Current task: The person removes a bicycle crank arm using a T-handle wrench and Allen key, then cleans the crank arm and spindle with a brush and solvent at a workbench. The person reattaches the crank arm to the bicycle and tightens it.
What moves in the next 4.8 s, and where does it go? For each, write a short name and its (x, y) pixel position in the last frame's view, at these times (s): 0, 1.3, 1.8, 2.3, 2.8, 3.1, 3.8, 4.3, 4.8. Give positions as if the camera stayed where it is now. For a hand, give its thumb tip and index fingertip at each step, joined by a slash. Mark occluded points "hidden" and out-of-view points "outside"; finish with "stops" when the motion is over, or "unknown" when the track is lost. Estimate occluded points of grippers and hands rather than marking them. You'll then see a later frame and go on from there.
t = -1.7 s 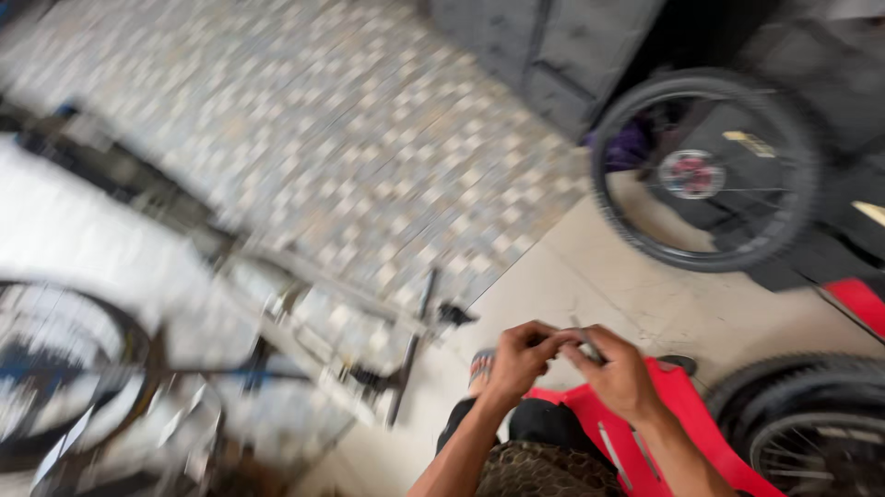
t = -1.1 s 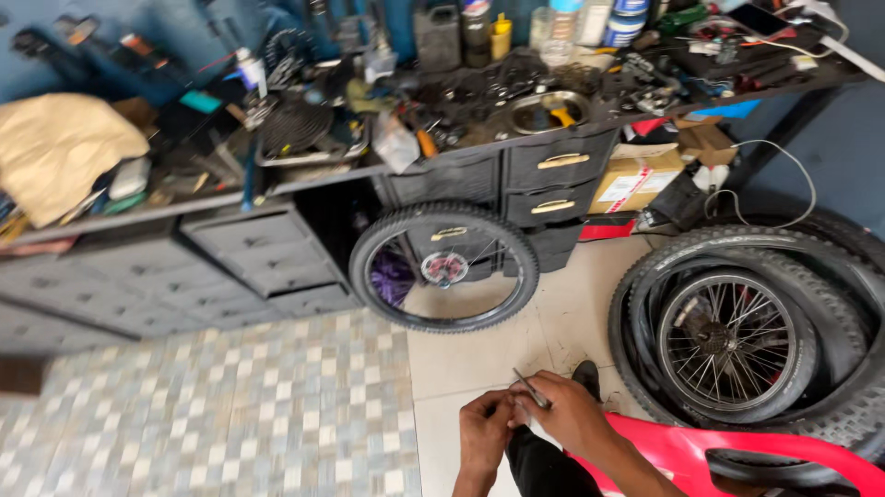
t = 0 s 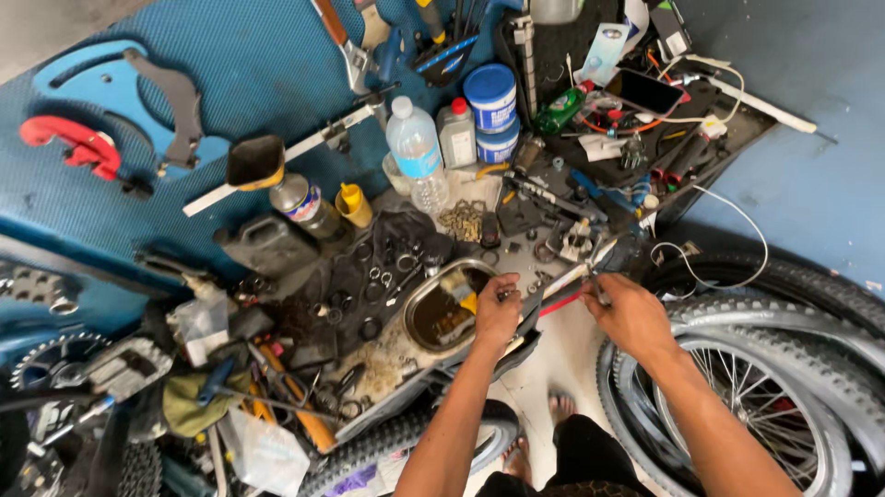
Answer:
slim gray metal tool: (597, 287) (568, 223) (585, 228) (556, 252) (555, 258) (555, 262) (554, 269) (517, 248) hidden
thin dark metal pin: hidden hidden hidden hidden hidden hidden (423, 364) (418, 358) (401, 330)
left hand: (517, 291)/(518, 276) (538, 275)/(541, 268) (535, 280)/(536, 269) (522, 395)/(515, 388) (420, 364)/(409, 361) (419, 371)/(408, 369) (418, 367)/(416, 357) (413, 365)/(404, 359) (402, 339)/(395, 331)
right hand: (585, 294)/(593, 285) (558, 228)/(563, 227) (570, 233)/(578, 232) (547, 252)/(565, 255) (545, 238)/(550, 228) (544, 263)/(540, 258) (551, 276)/(548, 267) (507, 255)/(496, 249) (429, 303)/(421, 295)

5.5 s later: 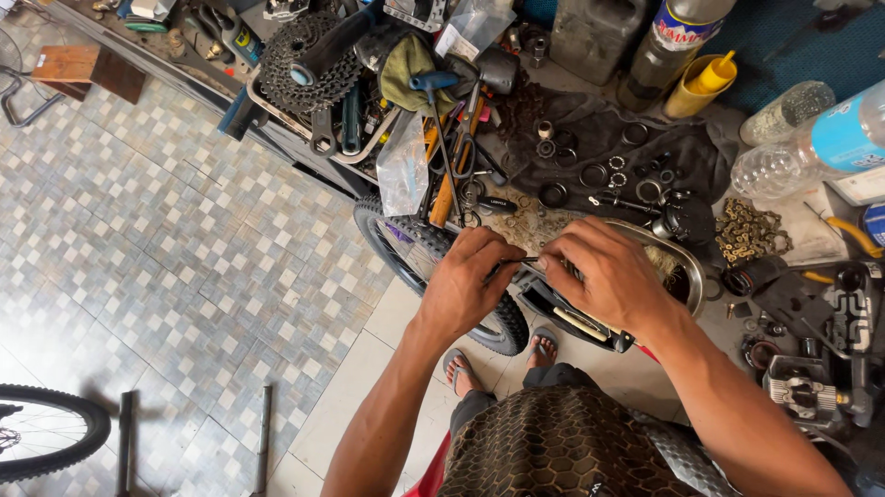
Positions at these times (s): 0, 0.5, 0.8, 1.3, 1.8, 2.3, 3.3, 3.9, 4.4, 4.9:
left hand: (516, 268)/(519, 253) (520, 264)/(518, 249) (529, 269)/(524, 244) (527, 268)/(522, 257) (535, 255)/(532, 243) (518, 258)/(516, 250) (513, 267)/(511, 251) (524, 263)/(525, 248) stops
right hand: (545, 261)/(553, 256) (550, 254)/(557, 249) (553, 255)/(558, 253) (549, 267)/(552, 264) (565, 242)/(565, 262) (601, 251)/(591, 246) (570, 248)/(576, 239) (547, 259)/(542, 242) (543, 263)/(536, 246) (539, 247)/(543, 263)

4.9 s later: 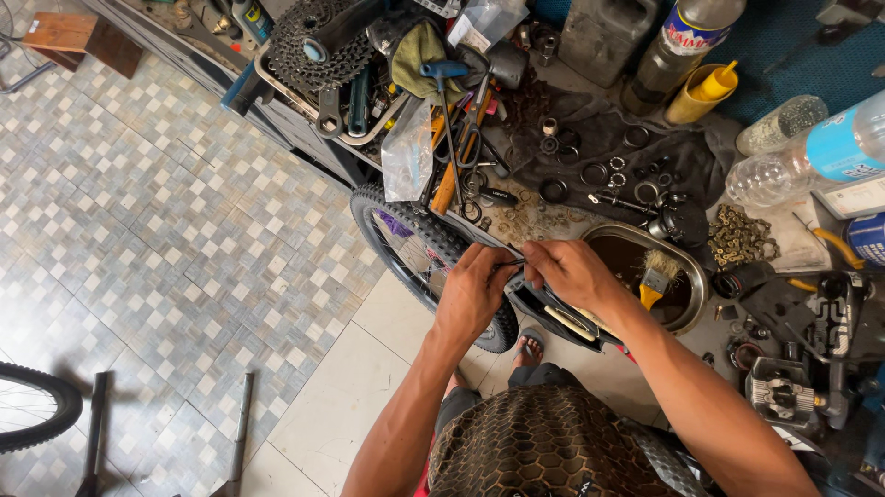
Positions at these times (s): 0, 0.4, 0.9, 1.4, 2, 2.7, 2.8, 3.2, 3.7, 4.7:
thin dark metal pin: (514, 262) (514, 266) (517, 265) (524, 271) (527, 270) (539, 252) (544, 243) (543, 227) (528, 233) (505, 241)
left hand: (513, 268)/(508, 259) (515, 269)/(512, 261) (515, 271)/(513, 264) (516, 278)/(514, 268) (519, 277)/(521, 264) (528, 259)/(532, 250) (531, 248)/(538, 237) (533, 237)/(538, 227) (483, 212)/(483, 205) (508, 248)/(502, 241)
right hand: (525, 253)/(527, 269) (525, 264)/(529, 272) (527, 267)/(532, 276) (531, 282)/(533, 271) (536, 280)/(539, 263) (547, 253)/(554, 261) (550, 236)/(553, 268) (552, 221)/(554, 249) (515, 252)/(522, 246) (520, 245)/(523, 233)

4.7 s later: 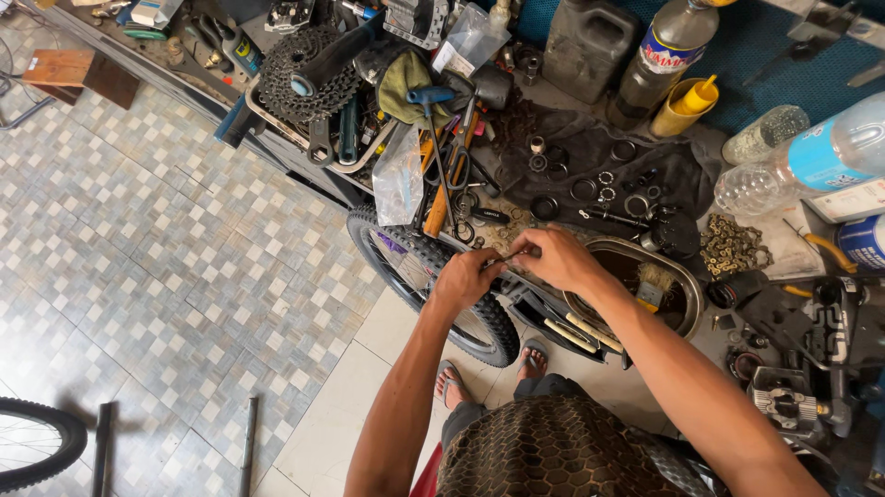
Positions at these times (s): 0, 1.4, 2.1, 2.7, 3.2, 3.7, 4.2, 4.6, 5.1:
thin dark metal pin: (501, 260) (494, 268) (494, 267) (503, 266) (497, 241) (480, 239) (507, 256) (549, 340) (523, 365)
left hand: (503, 266)/(497, 259) (490, 278)/(484, 276) (494, 276)/(487, 274) (495, 276)/(493, 267) (488, 251)/(490, 239) (470, 244)/(475, 235) (498, 260)/(502, 253) (538, 343)/(543, 337) (514, 369)/(517, 370)
right hand: (516, 262)/(518, 250) (511, 268)/(505, 258) (502, 262)/(516, 270) (507, 255)/(520, 274) (676, 255)/(669, 260) (683, 369)/(688, 361) (667, 354)/(675, 353) (593, 368)/(594, 358) (539, 375)/(543, 364)

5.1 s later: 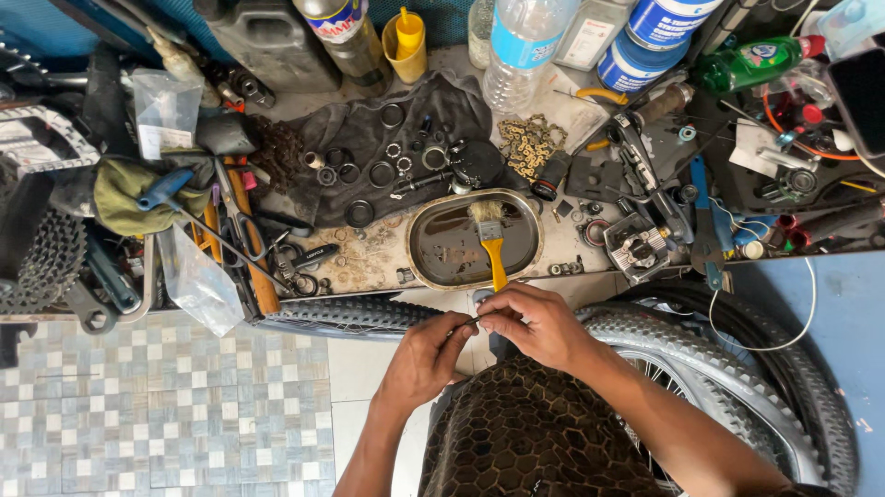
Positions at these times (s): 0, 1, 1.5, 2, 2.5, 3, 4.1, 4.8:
thin dark metal pin: (472, 322) (446, 341) (451, 342) (461, 339) (460, 337) (465, 340) (473, 335) hidden
left hand: (465, 331)/(470, 329) (446, 352)/(447, 346) (447, 350)/(448, 347) (449, 354)/(447, 350) (452, 352)/(449, 351) (453, 355)/(445, 354) (461, 355)/(455, 350) (447, 343)/(456, 344)
right hand: (489, 320)/(487, 309) (459, 331)/(466, 330) (464, 333)/(467, 332) (471, 347)/(471, 335) (479, 341)/(472, 324) (481, 337)/(479, 334) (492, 338)/(484, 323) (471, 354)/(439, 316)

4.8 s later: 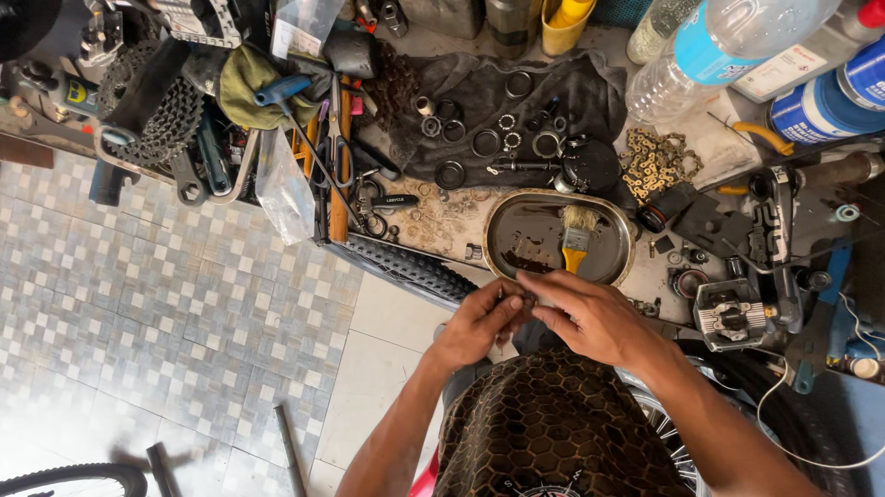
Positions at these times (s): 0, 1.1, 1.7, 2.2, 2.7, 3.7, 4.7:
left hand: (517, 300)/(523, 304) (364, 358)/(360, 345) (386, 377)/(381, 364) (376, 373)/(372, 361) (360, 395)/(359, 387) (388, 391)/(382, 381) (625, 243)/(626, 230)
right hand: (538, 319)/(522, 271) (483, 254)/(472, 239) (525, 176)/(527, 166) unknown

